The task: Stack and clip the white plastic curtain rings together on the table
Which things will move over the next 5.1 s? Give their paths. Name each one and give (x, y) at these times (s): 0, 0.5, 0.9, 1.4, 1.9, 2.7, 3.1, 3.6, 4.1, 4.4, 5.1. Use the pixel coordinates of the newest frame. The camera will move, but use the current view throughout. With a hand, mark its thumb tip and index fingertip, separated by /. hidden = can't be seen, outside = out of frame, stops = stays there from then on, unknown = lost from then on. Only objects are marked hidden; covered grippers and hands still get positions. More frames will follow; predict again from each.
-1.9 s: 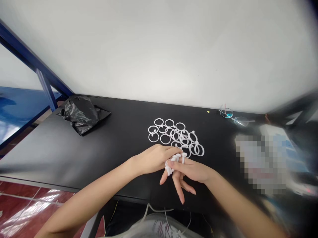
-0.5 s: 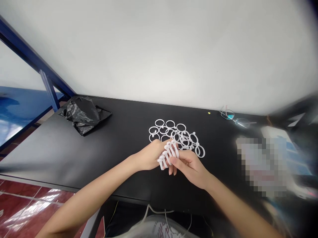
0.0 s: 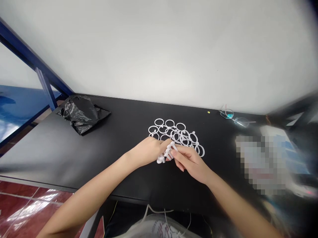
bunch of white curtain rings: (164, 155) (166, 157) (164, 158) (163, 162) (149, 169) (152, 137) (160, 144) (161, 143) (115, 128) (120, 125) (114, 127)
small stack of white curtain rings: hidden hidden hidden (177, 155) (161, 118) (131, 127) stops
left hand: (167, 150)/(165, 150) (167, 149)/(171, 146) (166, 149)/(167, 150) (172, 154)/(178, 147) (168, 175)/(173, 187) (162, 133)/(167, 126) (166, 139)/(160, 147) (166, 143)/(160, 152) (119, 128)/(116, 128) (121, 125)/(117, 122) (150, 135)/(155, 132)
right hand: (172, 150)/(170, 165) (170, 155)/(171, 165) (173, 151)/(178, 170) (178, 157)/(182, 177) (156, 124)/(157, 132) (174, 134)/(174, 130) (155, 148)/(159, 162) (162, 150)/(164, 168) (181, 135)/(175, 136) (182, 136)/(179, 136) (169, 136)/(164, 135)

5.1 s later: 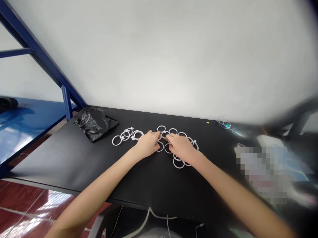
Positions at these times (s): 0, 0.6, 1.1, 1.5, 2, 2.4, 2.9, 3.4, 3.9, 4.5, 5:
bunch of white curtain rings: hidden (155, 130) (158, 132) (154, 135) (155, 141) (153, 145) (169, 160) (164, 158) stops
left hand: (154, 143)/(159, 141) (153, 129)/(157, 126) (152, 129)/(155, 127) (154, 130)/(155, 127) (160, 134)/(154, 140) (158, 132)/(159, 129) (174, 157)/(174, 147) (174, 157)/(173, 146) (174, 159)/(173, 145) (173, 156)/(173, 149) (173, 155)/(173, 148)
right hand: (172, 144)/(167, 143) (170, 139)/(168, 140) (166, 130)/(164, 132) (163, 129)/(161, 125) (165, 130)/(163, 128) (171, 132)/(168, 132) (169, 152)/(171, 151) (172, 153)/(172, 149) (167, 165)/(161, 151) (164, 162)/(163, 151) (165, 157)/(165, 149)

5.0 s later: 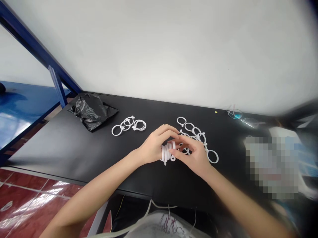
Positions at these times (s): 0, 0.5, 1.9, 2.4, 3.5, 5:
bunch of white curtain rings: (168, 152) (158, 140) (167, 150) (173, 149) (175, 156) (170, 152)
left hand: (180, 148)/(180, 140) (167, 126)/(173, 127) (182, 140)/(195, 143) (179, 149)/(184, 146) (174, 158)/(183, 147) (170, 146)/(164, 151)
right hand: (170, 150)/(170, 141) (162, 164)/(163, 161) (166, 160)/(171, 157) (170, 170)/(168, 157) (167, 159)/(167, 167) (176, 149)/(179, 166)

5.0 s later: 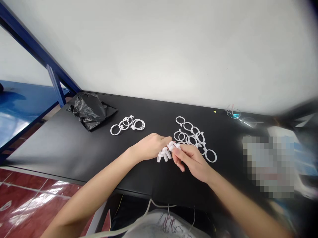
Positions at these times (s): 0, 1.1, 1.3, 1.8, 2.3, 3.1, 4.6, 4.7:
bunch of white curtain rings: (168, 151) (176, 143) (178, 144) (176, 147) (183, 146) (134, 119) (136, 124) (136, 124)
left hand: (168, 145)/(163, 150) (168, 141)/(165, 147) (170, 144)/(165, 150) (172, 146)/(178, 139) (173, 139)/(164, 150) (177, 151)/(170, 149) (183, 148)/(186, 138) (180, 146)/(185, 139)
right hand: (174, 149)/(177, 165) (172, 147)/(172, 157) (175, 148)/(175, 164) (165, 157)/(169, 158) (177, 147)/(177, 165) (132, 121)/(139, 122) (186, 120)/(184, 121) (189, 116)/(187, 116)

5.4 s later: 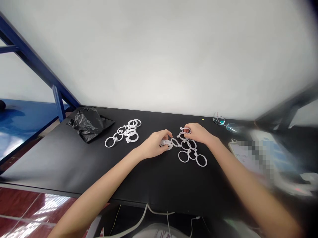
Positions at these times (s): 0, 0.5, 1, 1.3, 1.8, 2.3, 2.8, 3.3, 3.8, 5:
bunch of white curtain rings: (166, 143) (165, 144) (169, 146) (166, 143) (166, 142) (169, 141) (171, 143) (170, 143) (174, 154) (175, 161)
left hand: (165, 144)/(171, 139) (166, 144)/(171, 140) (172, 142)/(172, 138) (168, 137)/(170, 134) (170, 138)/(172, 132) (168, 138)/(171, 131) (167, 138)/(175, 133) (161, 133)/(175, 135) (166, 139)/(185, 150) (173, 148)/(193, 164)
right hand: (186, 135)/(186, 135) (186, 133)/(183, 131) (181, 131)/(183, 129) (180, 131)/(182, 126) (179, 139)/(183, 134) (174, 147)/(176, 142) (178, 147)/(176, 140) (175, 149)/(181, 146) (175, 158)/(172, 144) (170, 165)/(162, 150)

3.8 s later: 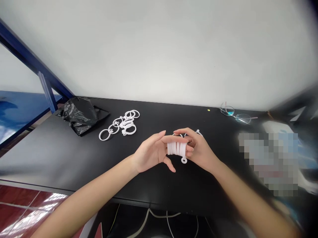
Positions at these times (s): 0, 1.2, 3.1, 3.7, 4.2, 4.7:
bunch of white curtain rings: (177, 149) (178, 157) (191, 156) (176, 173) (165, 152) (169, 151)
left hand: (167, 130)/(190, 143) (175, 142)/(201, 161) (175, 149)/(166, 167) (192, 188)/(187, 196) (179, 156)/(176, 164) (184, 155)/(183, 155)
right hand: (178, 153)/(174, 137) (172, 161)/(163, 144) (186, 150)/(172, 141) (166, 172)/(156, 160) (184, 145)/(179, 131) (164, 161)/(175, 140)

